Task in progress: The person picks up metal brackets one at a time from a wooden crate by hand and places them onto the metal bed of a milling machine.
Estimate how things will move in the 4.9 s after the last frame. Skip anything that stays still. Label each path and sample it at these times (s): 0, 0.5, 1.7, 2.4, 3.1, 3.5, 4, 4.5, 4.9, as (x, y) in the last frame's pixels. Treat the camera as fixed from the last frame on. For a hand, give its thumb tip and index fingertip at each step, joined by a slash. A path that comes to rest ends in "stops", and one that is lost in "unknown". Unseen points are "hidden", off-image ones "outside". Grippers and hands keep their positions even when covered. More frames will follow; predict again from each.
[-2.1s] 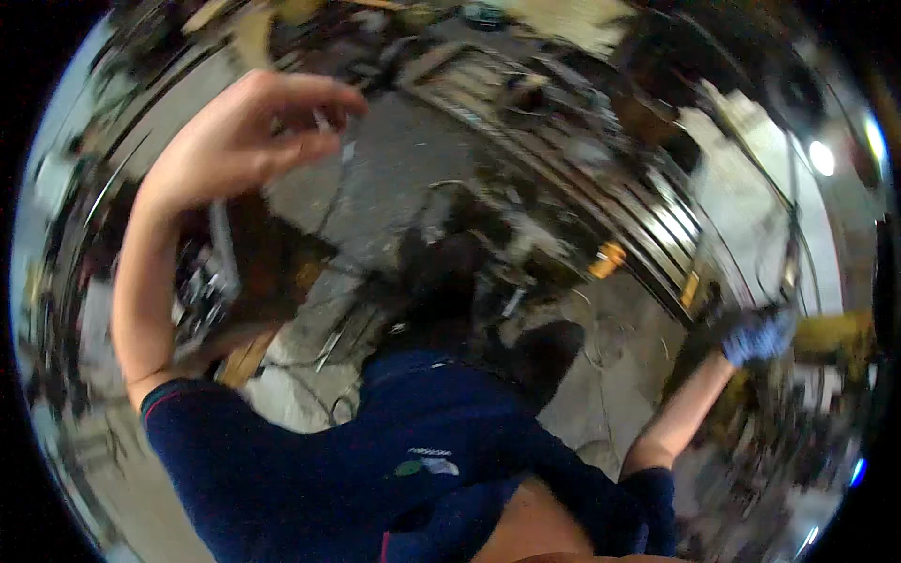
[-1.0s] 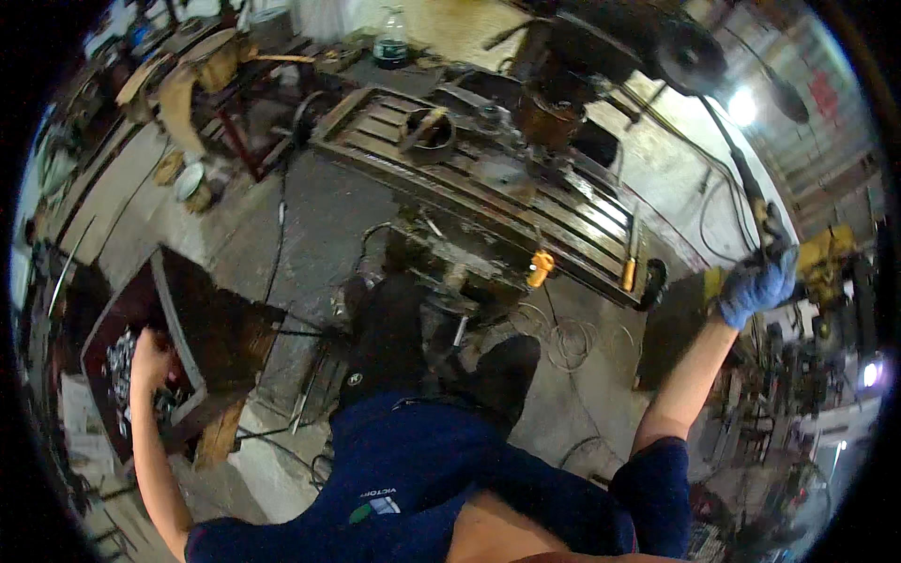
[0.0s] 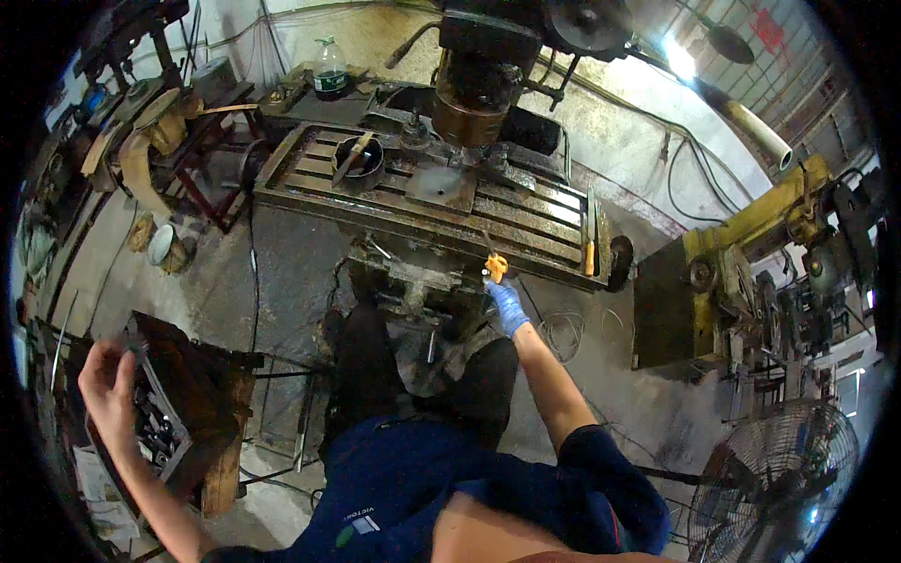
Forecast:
yellow air blow gun: (496, 267) (512, 251) (517, 278) (490, 273) stops
long machine feed lever: (725, 107) (725, 107) (725, 107) (725, 107) (709, 53) (653, 112) (650, 121) (655, 120) (663, 122)
small metal bracket: hidden (350, 314) (437, 214) (446, 167) (453, 161) (450, 163) (448, 162) hidden hidden
left hand: (125, 355)/(121, 353) (340, 306)/(344, 305) (434, 212)/(433, 209) (442, 175)/(441, 169) (449, 166)/(439, 154) (447, 167)/(433, 164) (444, 165)/(433, 156) (340, 165)/(333, 152) (326, 163)/(325, 158)
right hand: (485, 280)/(484, 278) (495, 271)/(510, 251) (503, 299)/(512, 292) (507, 296)/(512, 292) (824, 136)/(818, 101) (762, 232)/(729, 199) (738, 200)/(713, 192) (737, 213)/(707, 199) (743, 210)/(714, 189)

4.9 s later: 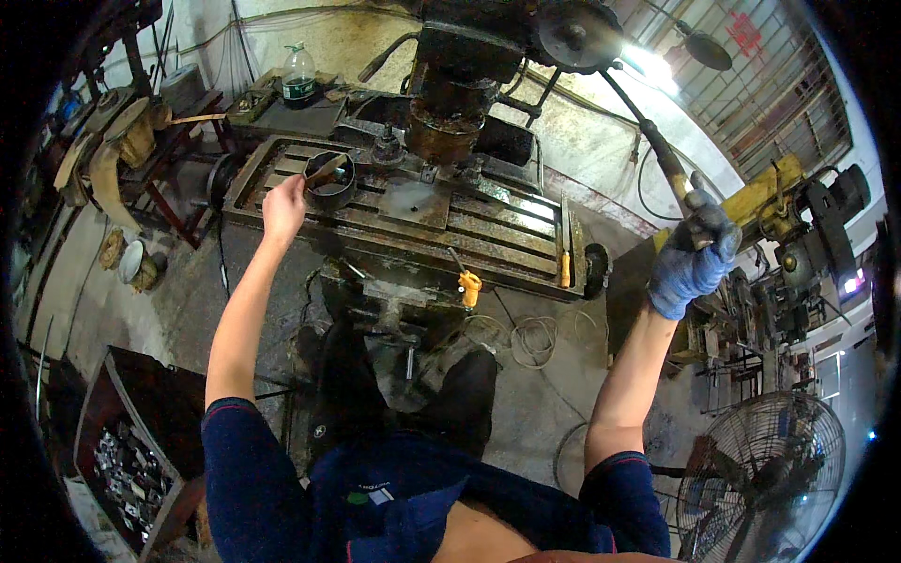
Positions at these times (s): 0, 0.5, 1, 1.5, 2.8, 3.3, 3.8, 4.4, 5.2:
yellow air blow gun: (469, 287) (469, 287) (469, 287) (469, 287) (469, 287) (469, 287) (469, 287) (464, 287) (469, 252)
long machine feed lever: (666, 158) (663, 164) (656, 171) (641, 174) (658, 163) hidden hidden (739, 87) (739, 87)
wooden-handled oil brush: (322, 173) (408, 168) (413, 176) (423, 187) (418, 184) (417, 179) (393, 172) (324, 165) (325, 168)
left hand: (302, 177)/(301, 171) (396, 171)/(396, 167) (399, 179)/(398, 174) (401, 193)/(401, 190) (395, 190)/(395, 189) (401, 182)/(400, 181) (374, 176)/(373, 174) (315, 188)/(308, 178) (315, 278)/(312, 269)
right hand: (733, 237)/(705, 214) (729, 236)/(697, 230) (717, 245)/(681, 237) (695, 255)/(658, 253) (730, 219)/(697, 213) (796, 153)/(778, 141) unknown

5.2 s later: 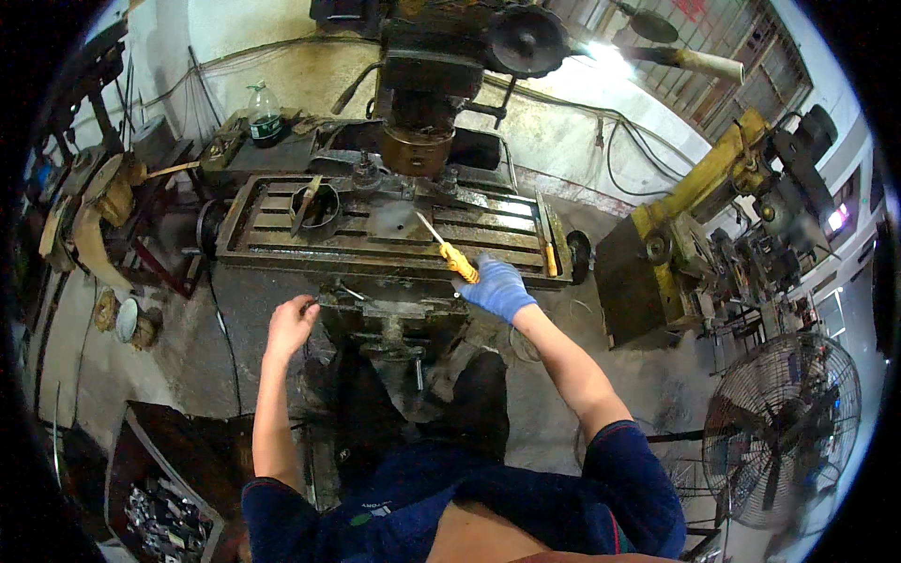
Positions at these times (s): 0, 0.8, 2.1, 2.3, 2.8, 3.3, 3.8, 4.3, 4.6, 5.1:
yellow air blow gun: (456, 259) (432, 331) (401, 397) (416, 418) (412, 390) (402, 387) (396, 391) (473, 262) (472, 285) (464, 292)
small metal bracket: hidden hidden hidden hidden hidden hidden (276, 399) (362, 252) (397, 219) (409, 194)
left hand: (316, 308)/(311, 300) (361, 324)/(358, 313) (328, 346)/(330, 344) (300, 398)/(304, 386) (184, 495)/(171, 484) (188, 487)/(179, 478) (274, 409)/(265, 409) (373, 259)/(358, 256) (398, 225)/(389, 217) (405, 203)/(406, 198)
right hand: (458, 283)/(480, 268) (444, 357)/(466, 346) (421, 413)/(437, 403) (434, 436)/(434, 419) (427, 414)/(432, 403) (418, 411)/(413, 400) (415, 412)/(421, 397) (470, 283)/(473, 279) (462, 298)/(467, 291) (512, 333)/(512, 329)

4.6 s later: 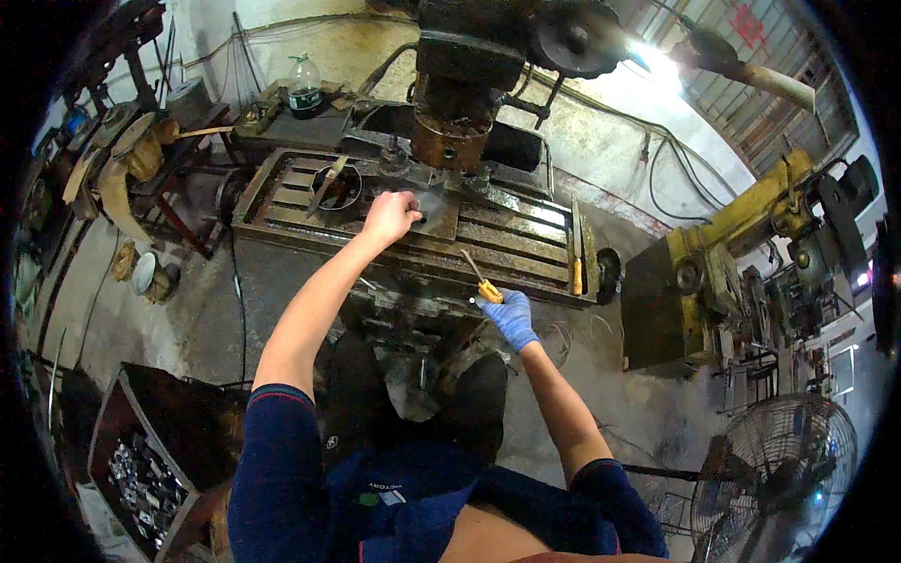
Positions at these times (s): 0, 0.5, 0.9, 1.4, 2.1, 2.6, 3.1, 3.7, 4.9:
long machine feed lever: (743, 73) (743, 73) (743, 73) (727, 114) (673, 158) (664, 163) (653, 170) (644, 173) (667, 166)
small metal bracket: (418, 211) (435, 186) (436, 181) (427, 183) (431, 183) (426, 182) hidden hidden hidden
left hand: (418, 217)/(410, 207) (429, 195)/(431, 189) (432, 190)/(424, 181) (427, 191)/(422, 179) (427, 188)/(421, 178) (419, 193)/(417, 180) (339, 242)/(349, 222) (113, 381)/(107, 361) (157, 415)/(161, 408)
right hand: (476, 301)/(483, 295) (522, 346)/(524, 341) (598, 300)/(604, 286) (820, 177)/(795, 138) (736, 229)/(705, 210) (719, 241)/(695, 222) (703, 252)/(681, 232) (665, 231)/(661, 228) (724, 232)/(695, 230)

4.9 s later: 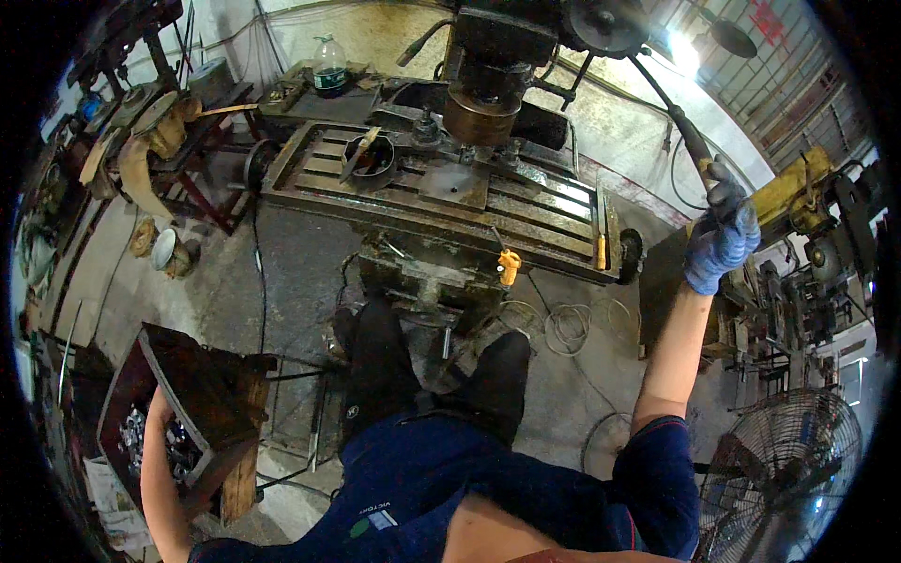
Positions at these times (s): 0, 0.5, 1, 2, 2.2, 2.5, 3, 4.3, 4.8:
yellow air blow gun: (508, 266) (508, 266) (508, 266) (498, 216) (495, 188) (500, 265) (551, 246) (508, 265) (508, 265)
long machine feed lever: (693, 141) (739, 119) (753, 93) (753, 93) (753, 93) (753, 93) (753, 93) (753, 93) (742, 78)
small metal bracket: hidden hidden hidden (387, 309) (368, 306) (398, 302) (452, 201) (462, 153) (459, 155)
left hand: (175, 378)/(180, 371) (168, 371)/(171, 368) (136, 375)/(138, 372) (385, 309)/(387, 292) (366, 308)/(369, 293) (395, 290)/(401, 284) (449, 218)/(448, 205) (461, 165)/(449, 153) (460, 164)/(449, 153)
right hand: (744, 206)/(718, 205) (791, 166)/(794, 143) (535, 279)/(535, 278) (496, 237)/(519, 239) (493, 207)/(514, 215) (507, 291)/(525, 290) (536, 269)/(538, 266) (643, 283)/(642, 281) (826, 135)/(816, 103)

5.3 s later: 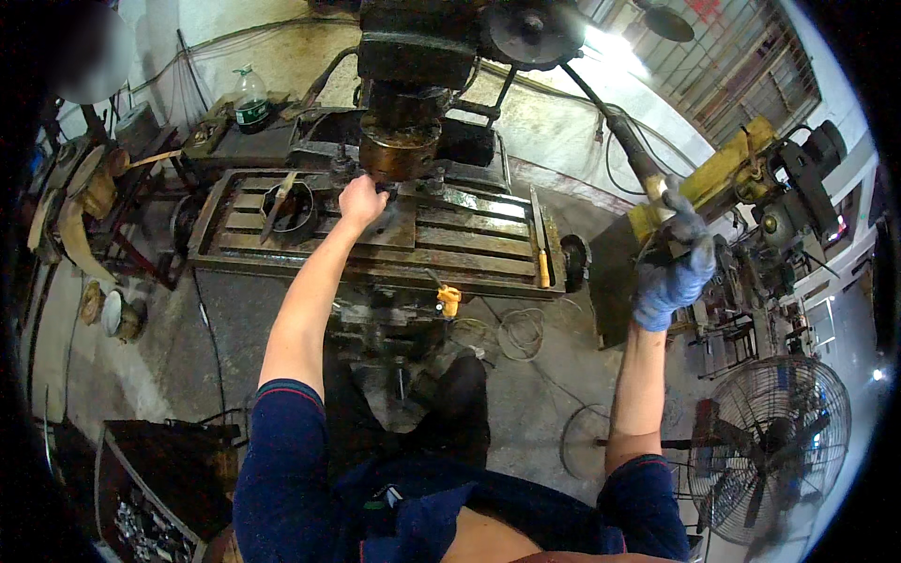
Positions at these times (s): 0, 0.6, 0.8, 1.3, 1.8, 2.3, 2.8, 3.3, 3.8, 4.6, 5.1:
yellow air blow gun: (449, 300) (449, 300) (449, 300) (449, 300) (449, 300) (449, 300) (449, 300) (449, 300) (449, 300) (469, 282) (419, 222)
long machine feed lever: (635, 152) (641, 166) (642, 167) (631, 178) (623, 190) (626, 194) (645, 194) (668, 183) (727, 133) stops
left hand: (385, 196)/(371, 193) (325, 233)/(323, 219) (271, 240)/(266, 226) (261, 238)/(258, 227) (172, 172)/(168, 145) (131, 495)/(117, 477) (182, 506)/(171, 482) (170, 497)/(160, 483) (144, 488)/(139, 481) (284, 364)/(288, 354) (273, 371)/(274, 374)
right hand: (713, 242)/(676, 225) (712, 241)/(677, 225) (711, 240)/(675, 226) (689, 248)/(651, 242) (663, 258)/(634, 248) (661, 261)/(631, 249) (682, 247)/(653, 232) (721, 211)/(689, 189) (716, 249)/(711, 217) (454, 294)/(467, 277) (422, 243)/(443, 242)

